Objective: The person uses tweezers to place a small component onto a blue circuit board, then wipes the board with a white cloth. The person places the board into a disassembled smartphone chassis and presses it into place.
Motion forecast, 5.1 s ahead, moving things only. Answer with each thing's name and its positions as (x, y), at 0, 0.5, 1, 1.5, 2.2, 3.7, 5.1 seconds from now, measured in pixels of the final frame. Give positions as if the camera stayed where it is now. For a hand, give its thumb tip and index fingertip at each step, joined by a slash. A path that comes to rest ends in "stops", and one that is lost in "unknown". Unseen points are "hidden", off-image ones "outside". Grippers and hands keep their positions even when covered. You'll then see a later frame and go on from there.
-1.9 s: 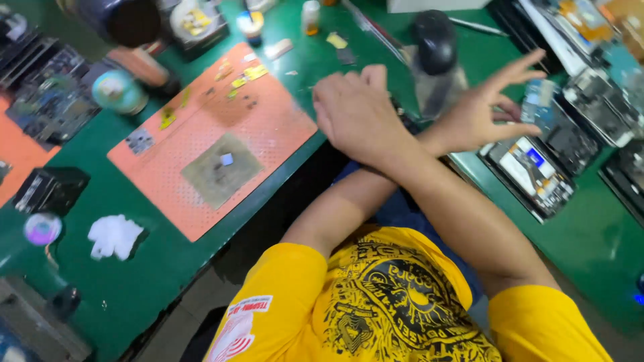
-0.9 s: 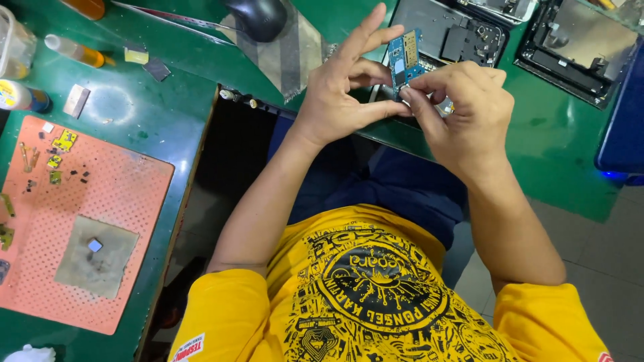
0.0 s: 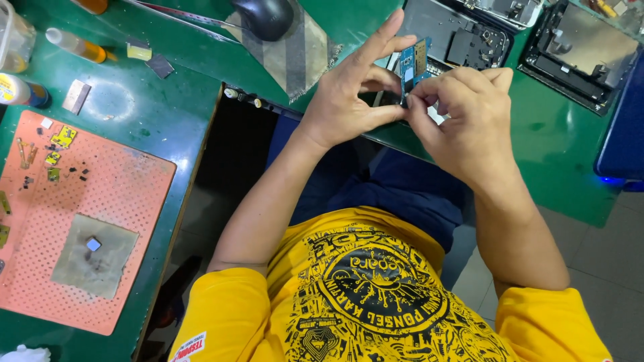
blue circuit board: (415, 66) (410, 66) (412, 63) (399, 40) hidden (599, 4) (558, 12)
crumpled white cloth: (24, 356) (24, 356) (24, 356) (24, 356) (24, 356) (609, 29) (561, 38)
left hand: (404, 110)/(394, 19) (412, 117)/(367, 0) (410, 112)/(380, 7) (381, 58)/outside (305, 46)/outside (545, 76)/outside (503, 86)/outside
right hand: (415, 90)/(417, 100) (438, 86)/(441, 94) (411, 89)/(415, 98) (288, 97)/(290, 96) (75, 334)/(44, 355) (589, 58)/(594, 38) (549, 58)/(553, 40)

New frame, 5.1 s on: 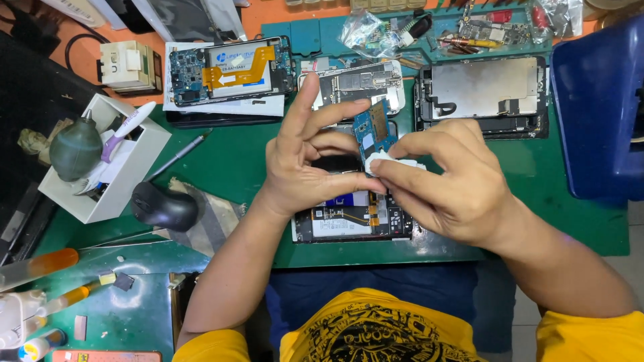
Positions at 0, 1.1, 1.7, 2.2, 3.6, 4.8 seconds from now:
blue circuit board: (374, 133) (379, 143) (380, 138) (376, 134) (392, 172) (415, 242)
crumpled white cloth: (382, 162) (395, 156) (387, 157) (411, 173) (447, 166) (486, 247)
left hand: (378, 194)/(311, 86) (382, 201)/(320, 84) (390, 195)/(334, 84) (383, 192)/(315, 77) (382, 234)/(331, 87) (358, 240)/(334, 164)
right hand: (382, 182)/(376, 166) (398, 181)/(392, 161) (391, 179)/(385, 162) (403, 175)/(404, 149) (394, 211)/(418, 128) (439, 268)/(485, 230)

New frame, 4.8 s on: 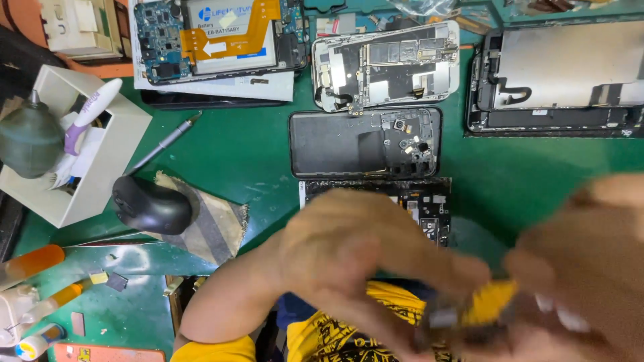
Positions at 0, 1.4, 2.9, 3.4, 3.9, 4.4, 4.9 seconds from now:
blue circuit board: (471, 310) (423, 177) (414, 160) (306, 147) (484, 216) (460, 232) (425, 237)
crumpled white cloth: (563, 314) (510, 177) (547, 101) (400, 116) (314, 124) stops
left hand: (395, 315)/(373, 230) (406, 241)/(330, 56) (399, 233)/(296, 50) (239, 256)/(223, 58) (423, 229)/(441, 120) (447, 266)/(487, 215) (419, 287)/(439, 204)
right hand: (488, 323)/(553, 274) (508, 192)/(541, 159) (559, 120)/(579, 117) (358, 168)/(367, 125) (477, 234)/(493, 232) (445, 252)/(464, 232) (550, 251)/(518, 223)

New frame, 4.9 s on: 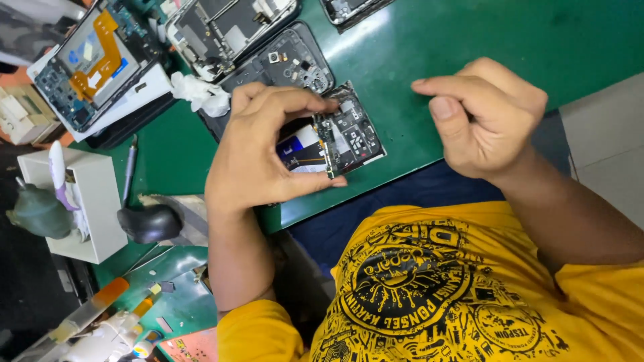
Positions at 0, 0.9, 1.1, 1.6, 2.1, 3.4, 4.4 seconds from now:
blue circuit board: (326, 144) (320, 150) (317, 154) (305, 152) (412, 77) (401, 126) (366, 241)
open smartphone chassis with battery: (317, 146) (317, 146) (317, 146) (317, 146) (317, 146) (378, 252) (378, 260)
left hand: (346, 190)/(321, 108) (334, 189)/(309, 112) (329, 195)/(303, 118) (338, 192)/(285, 107) (336, 193)/(284, 124) (397, 285)/(347, 215) (380, 283)/(353, 236)
right hand: (445, 98)/(422, 86) (428, 104)/(412, 96) (422, 107)/(408, 98) (413, 134)/(403, 113) (436, 92)/(437, 80) (427, 133)/(443, 108) (386, 226)/(389, 222)

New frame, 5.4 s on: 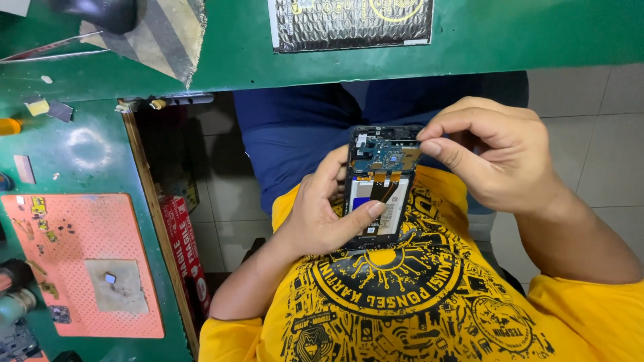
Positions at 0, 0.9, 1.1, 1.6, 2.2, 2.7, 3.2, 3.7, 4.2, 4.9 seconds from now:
blue circuit board: (386, 157) (383, 157) (376, 159) (348, 152) (351, 159) (351, 160) (350, 161) (352, 163) (357, 172) (357, 170)
open smartphone chassis with battery: (381, 187) (378, 192) (374, 194) (356, 185) (357, 189) (356, 191) (355, 190) (357, 191) stops
left hand: (381, 205)/(369, 147) (360, 167)/(359, 172) (352, 168)/(353, 166) (347, 176)/(364, 114) (351, 183)/(365, 117) (347, 186)/(365, 123) (350, 185)/(359, 117) (360, 196)/(363, 118) (360, 203)/(366, 124) (354, 205)/(377, 138)
right hand: (423, 142)/(424, 138) (402, 155)/(402, 132) (396, 160)/(391, 137) (395, 213)/(379, 165) (383, 221)/(373, 173) (387, 211)/(376, 175) (377, 229)/(368, 183) (369, 232)/(362, 184) (374, 236)/(366, 189) (379, 243)/(366, 199)

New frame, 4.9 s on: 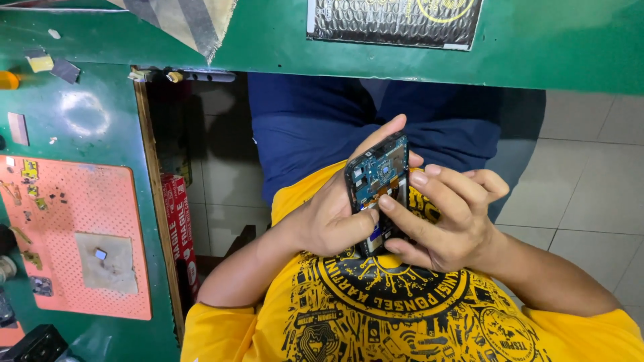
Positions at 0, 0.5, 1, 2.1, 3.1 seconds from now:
blue circuit board: (379, 172) (380, 183) (372, 171) (387, 153) (464, 2)
open smartphone chassis with battery: (380, 196) (382, 199) (374, 197) (388, 191) outside
left hand: (373, 207)/(405, 142) (383, 216)/(399, 131) (384, 210)/(395, 124) (393, 214)/(402, 155) (389, 68)/outside
right hand: (392, 248)/(383, 202) (399, 243)/(400, 189) (403, 228)/(391, 184) (457, 202)/(463, 139) outside

